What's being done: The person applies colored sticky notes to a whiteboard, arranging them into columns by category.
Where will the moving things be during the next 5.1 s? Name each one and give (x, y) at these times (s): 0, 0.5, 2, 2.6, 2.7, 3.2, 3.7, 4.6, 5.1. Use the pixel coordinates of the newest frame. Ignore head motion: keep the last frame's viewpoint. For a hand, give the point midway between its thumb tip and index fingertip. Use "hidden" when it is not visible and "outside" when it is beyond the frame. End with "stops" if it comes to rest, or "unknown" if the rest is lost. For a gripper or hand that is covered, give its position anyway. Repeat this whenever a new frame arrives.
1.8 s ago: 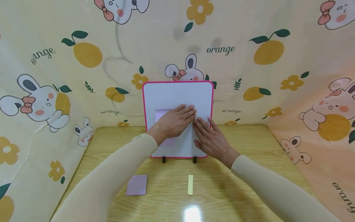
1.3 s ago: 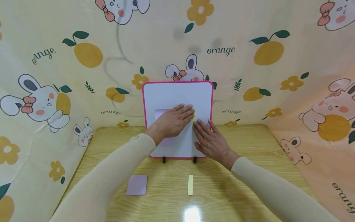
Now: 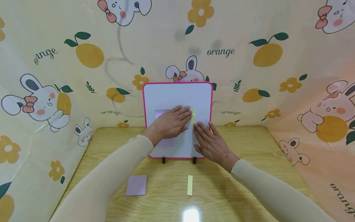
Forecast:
left hand: (193, 122) (190, 133) (190, 190) stops
right hand: (198, 137) (198, 142) (196, 187) (192, 194) (192, 193) (192, 192) (192, 191) (192, 185) (193, 184)

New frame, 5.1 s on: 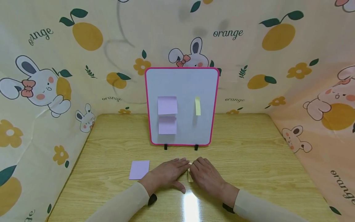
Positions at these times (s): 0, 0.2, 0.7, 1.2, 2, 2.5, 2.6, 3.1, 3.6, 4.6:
narrow yellow sticky note: (190, 170) (190, 170) (189, 169) (190, 168) (190, 165) (191, 164) (191, 164) (193, 161) (195, 156) (198, 125)
right hand: (195, 171) (195, 171) (196, 171) (196, 171) (197, 168) (197, 168) (197, 168) (200, 159) (203, 150) (202, 128)

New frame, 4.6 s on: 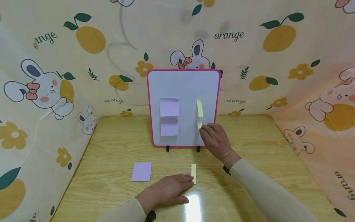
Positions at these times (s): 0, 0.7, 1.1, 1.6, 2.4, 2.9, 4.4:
right hand: (204, 130) (204, 129) (202, 129) (201, 132) (203, 134) (203, 136) (203, 141)

